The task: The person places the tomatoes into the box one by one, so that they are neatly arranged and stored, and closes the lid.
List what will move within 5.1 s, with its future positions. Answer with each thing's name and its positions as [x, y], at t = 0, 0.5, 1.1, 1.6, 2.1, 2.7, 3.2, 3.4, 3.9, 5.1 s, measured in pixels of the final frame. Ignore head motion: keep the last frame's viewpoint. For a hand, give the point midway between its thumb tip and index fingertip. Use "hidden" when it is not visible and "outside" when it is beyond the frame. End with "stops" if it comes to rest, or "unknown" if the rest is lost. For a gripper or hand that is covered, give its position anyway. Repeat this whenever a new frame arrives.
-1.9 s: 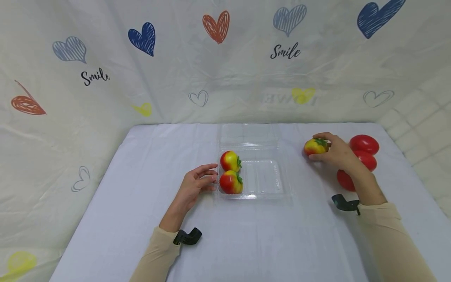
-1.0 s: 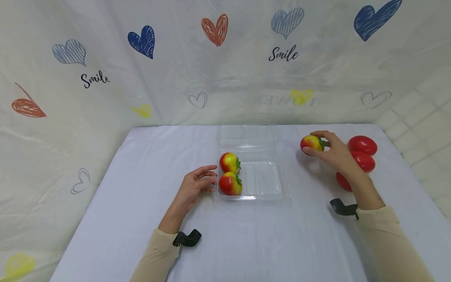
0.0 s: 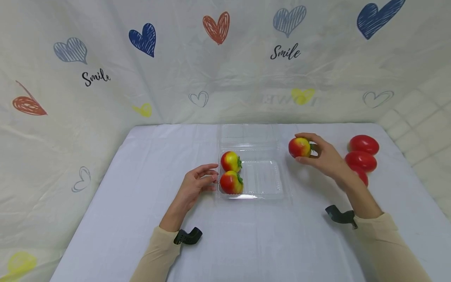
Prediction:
red and yellow tomato with green stem: [300, 147] [294, 148] [290, 149] [287, 150] [283, 152] [274, 156] [270, 158] [268, 159] [264, 161] [256, 161]
right hand: [303, 146] [298, 147] [295, 149] [292, 150] [289, 151] [280, 155] [276, 157] [274, 159] [269, 160] [261, 161]

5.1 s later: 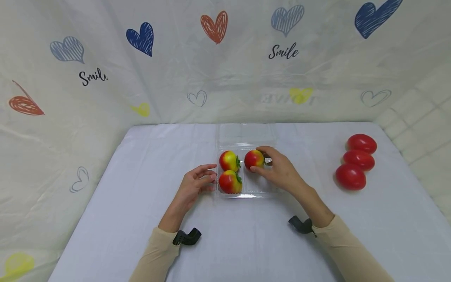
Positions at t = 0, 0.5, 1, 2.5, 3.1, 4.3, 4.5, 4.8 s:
right hand: [259, 161] [255, 162] [255, 162] [257, 162] [258, 159] [278, 155] [283, 154] [291, 153]

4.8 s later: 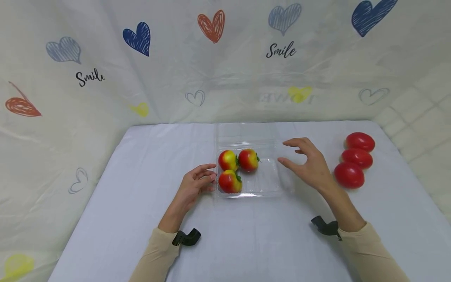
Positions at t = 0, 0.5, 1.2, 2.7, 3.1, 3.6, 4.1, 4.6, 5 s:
red tomato with yellow end: [349, 175] [349, 175] [349, 175] [348, 174] [342, 173] [337, 172] [334, 171] [328, 166] [321, 161]
right hand: [289, 152] [299, 152] [316, 152] [353, 166] [345, 172] [340, 174] [336, 172] [332, 166] [328, 161]

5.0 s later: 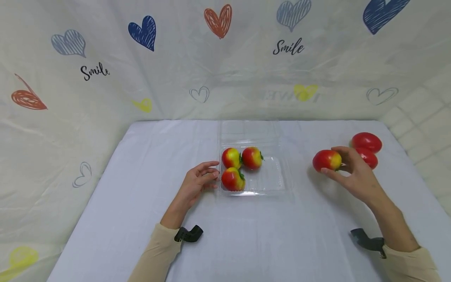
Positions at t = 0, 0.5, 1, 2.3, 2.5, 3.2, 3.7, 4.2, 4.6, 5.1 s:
red tomato with yellow end: [327, 161] [318, 159] [309, 159] [288, 166] [284, 167] [275, 171] [269, 172] [262, 174] [260, 176] [257, 177]
right hand: [334, 162] [325, 159] [317, 158] [295, 164] [291, 165] [282, 170] [276, 172] [268, 175] [266, 176] [263, 177]

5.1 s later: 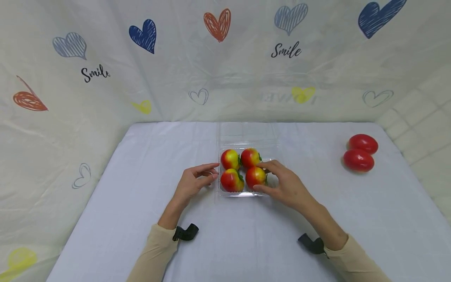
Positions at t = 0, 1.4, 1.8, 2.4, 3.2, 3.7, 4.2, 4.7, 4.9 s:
right hand: [262, 178] [262, 177] [261, 179] [266, 174] [286, 166] [294, 162] [308, 157] [320, 155] [324, 154]

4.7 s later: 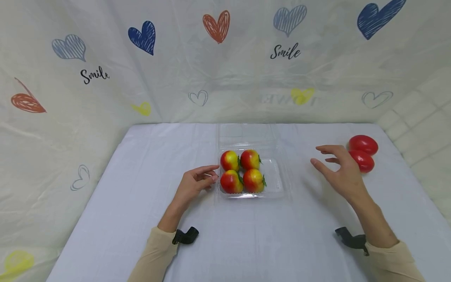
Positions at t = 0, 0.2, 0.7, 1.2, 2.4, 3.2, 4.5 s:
right hand: [320, 156] [324, 155] [334, 154] [344, 154] [369, 155] [370, 159] [367, 160]

